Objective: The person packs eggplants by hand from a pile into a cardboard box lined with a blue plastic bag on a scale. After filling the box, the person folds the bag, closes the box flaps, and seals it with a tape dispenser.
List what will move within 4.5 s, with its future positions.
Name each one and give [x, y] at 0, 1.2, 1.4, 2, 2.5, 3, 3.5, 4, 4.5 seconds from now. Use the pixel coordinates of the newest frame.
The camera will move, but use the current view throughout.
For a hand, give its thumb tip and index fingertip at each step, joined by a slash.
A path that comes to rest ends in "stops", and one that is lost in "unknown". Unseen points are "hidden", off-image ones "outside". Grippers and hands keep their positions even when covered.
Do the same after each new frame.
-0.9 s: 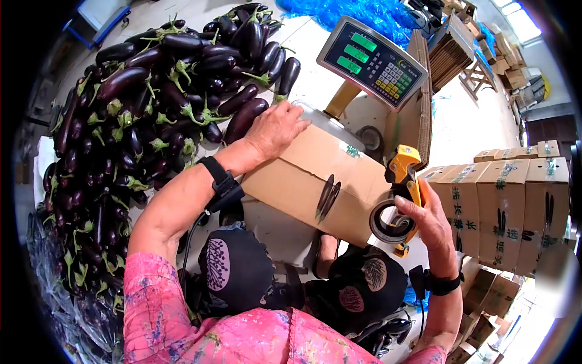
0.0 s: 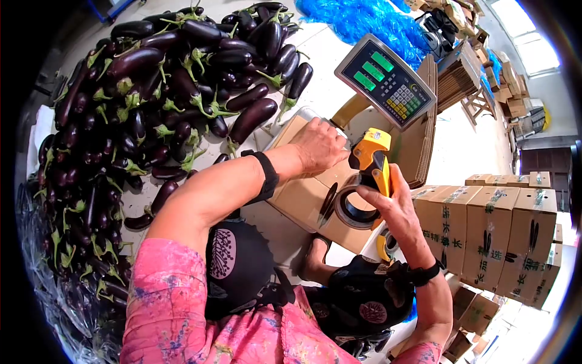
cardboard box with green lettering: [318, 187] [311, 190] [311, 190] [311, 190] [311, 190] [311, 190] [311, 190] [305, 184] [303, 181]
yellow tape dispenser: [367, 177] [343, 168] [344, 169] [333, 171] [329, 169] [327, 174] [308, 164] [308, 164] [315, 168]
left hand: [344, 155]/[334, 144] [308, 145]/[318, 153] [306, 143]/[316, 153] [303, 150]/[311, 155] [293, 145]/[299, 152] [222, 117]/[225, 124] [238, 132]/[239, 140] [268, 153]/[264, 155] [284, 134]/[288, 124]
right hand: [359, 189]/[374, 174] [329, 192]/[354, 163] [329, 193]/[353, 163] [324, 195]/[345, 162] [318, 196]/[341, 159] [327, 197]/[347, 164] [315, 186]/[327, 157] [310, 182]/[325, 158] [317, 185]/[325, 155]

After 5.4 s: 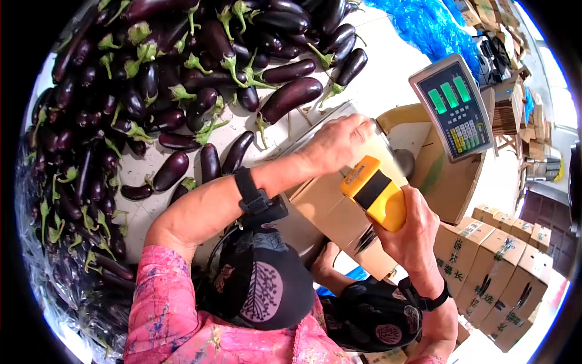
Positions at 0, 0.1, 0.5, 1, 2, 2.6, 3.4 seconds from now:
cardboard box with green lettering: [344, 202] [345, 202] [363, 207] [382, 219] [387, 220] [391, 226] [394, 226]
yellow tape dispenser: [375, 192] [374, 191] [416, 242] [415, 260] [400, 251] [387, 254] [392, 247]
left hand: [367, 127]/[361, 125] [375, 138]/[367, 116] [369, 137]/[363, 115] [372, 135]/[363, 115] stops
right hand: [374, 217]/[399, 193] [375, 215]/[401, 196] [413, 262]/[437, 242] [410, 270]/[427, 258] [395, 261]/[409, 251] [384, 262]/[396, 256] [395, 259]/[401, 251]

